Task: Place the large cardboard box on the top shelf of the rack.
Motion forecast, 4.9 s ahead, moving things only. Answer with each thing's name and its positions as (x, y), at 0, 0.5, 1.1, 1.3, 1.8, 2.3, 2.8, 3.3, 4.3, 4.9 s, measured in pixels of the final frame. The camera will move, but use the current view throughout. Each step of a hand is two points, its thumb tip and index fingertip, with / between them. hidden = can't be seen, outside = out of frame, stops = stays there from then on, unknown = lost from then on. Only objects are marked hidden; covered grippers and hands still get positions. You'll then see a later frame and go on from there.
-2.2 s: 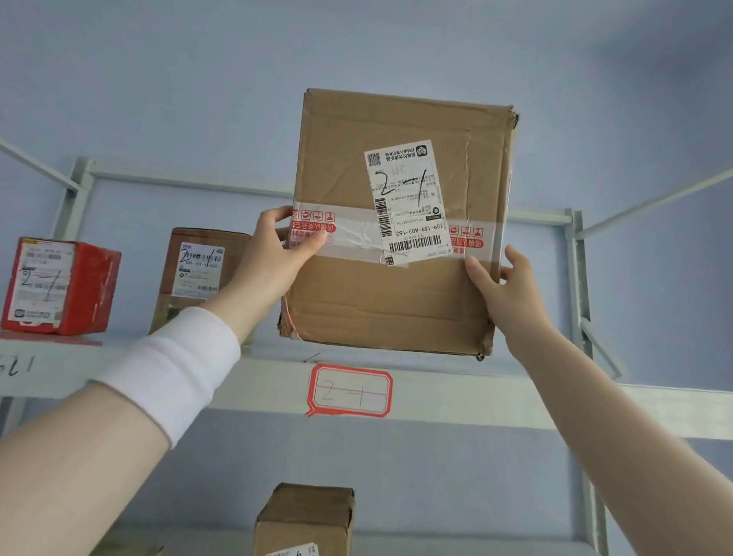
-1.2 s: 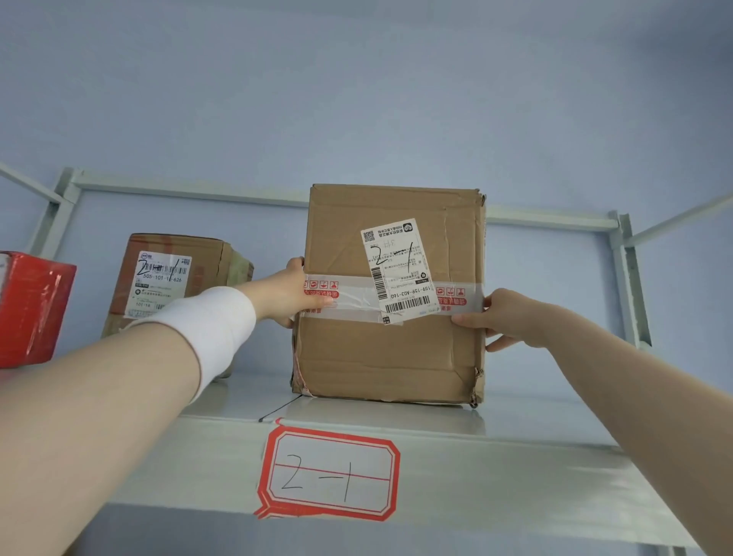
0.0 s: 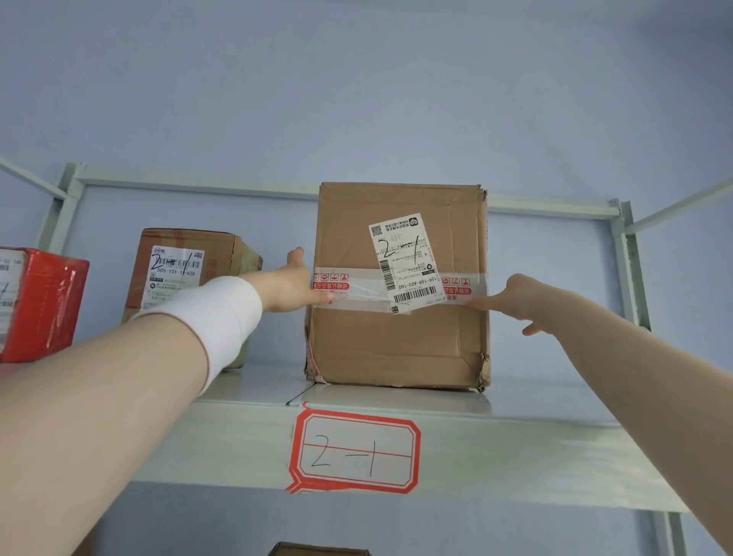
large cardboard box with red-printed tape: (400, 287) (399, 286) (397, 291) (396, 291) (397, 290) (441, 294) (441, 294) (441, 294) hidden hidden
left hand: (334, 294)/(299, 245) (336, 342)/(320, 321) (326, 343)/(323, 335) (325, 343)/(324, 334) (347, 328)/(327, 298) (374, 308)/(325, 291) (393, 481)/(301, 410) unknown
right hand: (462, 297)/(496, 297) (454, 352)/(479, 338) (454, 356)/(475, 352) (454, 357)/(473, 347) (462, 340)/(502, 342) (465, 343)/(484, 317) (495, 452)/(524, 377) unknown

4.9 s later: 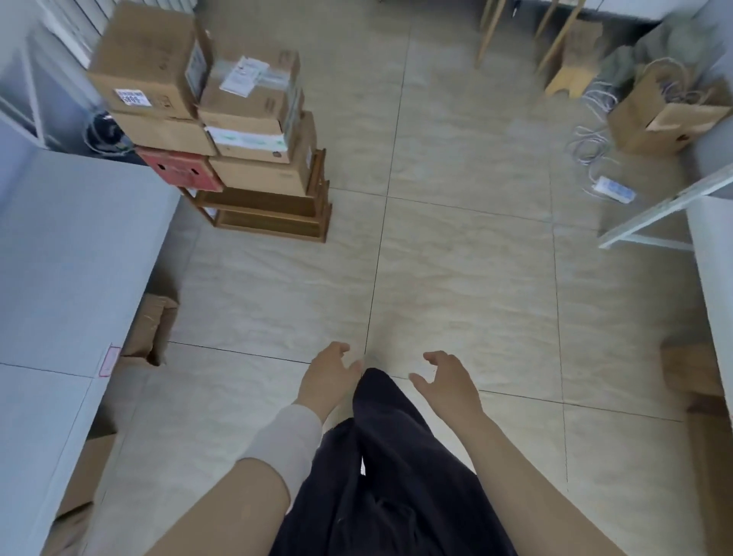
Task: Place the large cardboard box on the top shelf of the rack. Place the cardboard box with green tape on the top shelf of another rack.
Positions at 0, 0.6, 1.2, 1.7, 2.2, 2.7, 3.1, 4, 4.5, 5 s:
cardboard box with green tape: (252, 103) (252, 103) (252, 103) (252, 103) (270, 120) (275, 121) (290, 95) (228, 68) (181, 139) (194, 161)
left hand: (360, 359)/(348, 345) (293, 201)/(277, 196) (186, 95)/(180, 98) (220, 71)/(207, 75) (225, 86)/(203, 81) (224, 77)/(207, 82) (231, 50)/(218, 52) (188, 38)/(156, 54) (176, 131)/(145, 159) (226, 157)/(193, 191)
right hand: (411, 371)/(424, 351) (333, 201)/(342, 190) (224, 101)/(244, 105) (262, 78)/(283, 91) (264, 89)/(285, 102) (270, 90)/(291, 102) (282, 65)/(300, 75) (239, 20)/(255, 20) (213, 91)/(214, 83) (248, 108)/(241, 103)

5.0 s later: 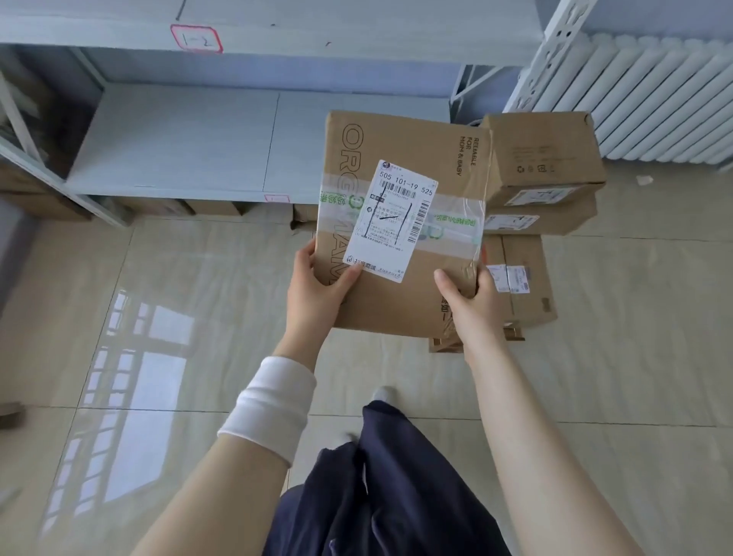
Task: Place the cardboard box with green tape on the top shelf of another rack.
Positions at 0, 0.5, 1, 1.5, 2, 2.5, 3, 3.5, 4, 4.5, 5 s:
cardboard box with green tape: (401, 225) (359, 358) (414, 367) (382, 218) outside outside hidden hidden hidden hidden hidden
left hand: (360, 264)/(323, 241) (319, 409)/(281, 383) (373, 424)/(323, 392) (332, 272)/(283, 243) (331, 77)/(279, 47) outside unknown
right hand: (435, 270)/(453, 259) (398, 404)/(423, 379) (462, 412)/(476, 384) (429, 267)/(447, 246) (440, 87)/(461, 79) outside unknown

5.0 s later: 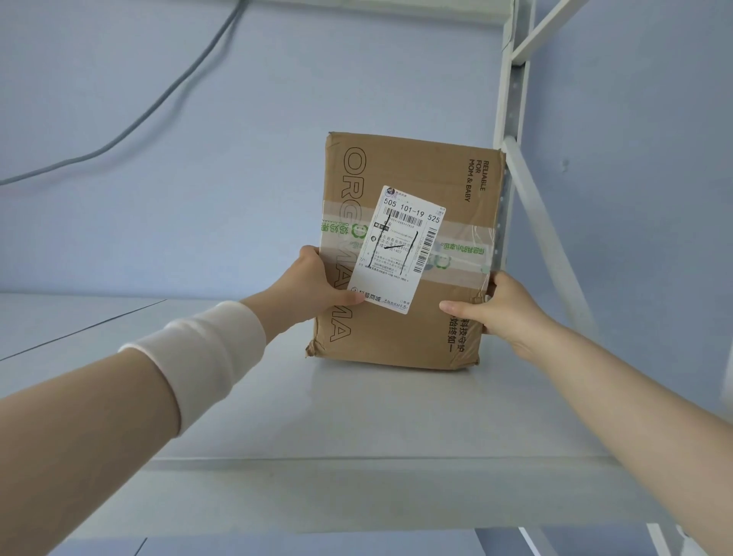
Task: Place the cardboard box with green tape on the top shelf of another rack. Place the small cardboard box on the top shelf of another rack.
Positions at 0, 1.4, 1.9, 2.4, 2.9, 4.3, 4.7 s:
cardboard box with green tape: (407, 252) (421, 257) (417, 255) (429, 261) (429, 261) hidden hidden
left hand: (364, 291)/(326, 261) (375, 307)/(335, 271) (371, 315)/(324, 268) (387, 364)/(339, 277) outside unknown
right hand: (436, 307)/(459, 280) (456, 318)/(484, 289) (450, 331)/(474, 305) (466, 370)/(526, 300) outside unknown

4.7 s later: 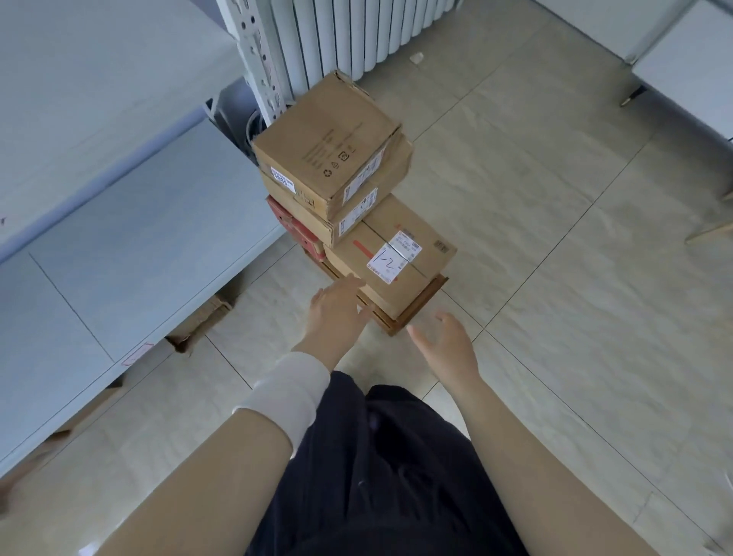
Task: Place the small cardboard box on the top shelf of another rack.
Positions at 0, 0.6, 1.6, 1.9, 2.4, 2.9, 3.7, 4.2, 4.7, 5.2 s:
small narrow cardboard box: (328, 144) (328, 144) (344, 127) (356, 110) (379, 133) (315, 231) (267, 460) outside outside outside
left hand: (367, 298)/(364, 274) (321, 144)/(313, 142) (325, 105)/(298, 114) (333, 98)/(305, 106) (393, 125)/(360, 118) (319, 247)/(287, 222) (280, 507)/(238, 477) outside outside outside
right hand: (409, 323)/(432, 307) (371, 185)/(395, 199) (364, 152)/(373, 165) (377, 132)/(402, 136) (379, 173)/(438, 146) (349, 256)/(352, 227) (307, 473)/(302, 438) outside outside outside

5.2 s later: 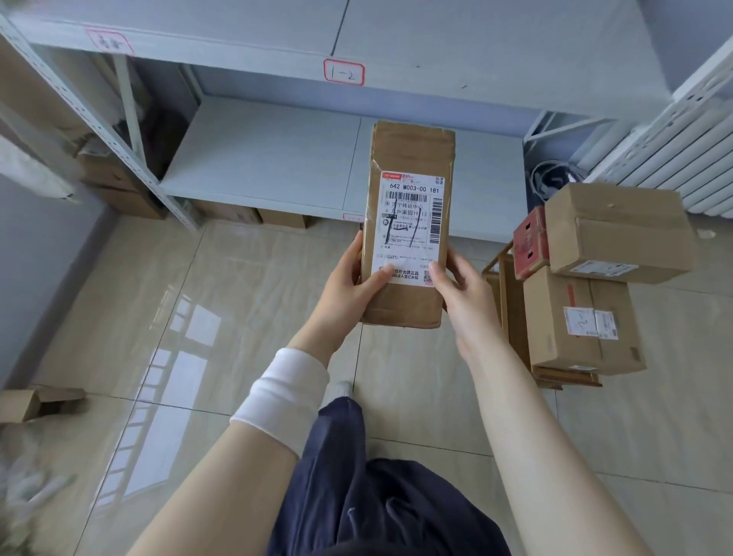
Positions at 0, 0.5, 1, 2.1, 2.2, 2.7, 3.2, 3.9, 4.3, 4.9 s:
small narrow cardboard box: (408, 225) (403, 34) outside hidden hidden hidden outside outside outside outside
left hand: (394, 265)/(387, 231) (384, 98)/(373, 64) outside unknown
right hand: (426, 261)/(434, 240) (426, 97)/(437, 75) outside unknown

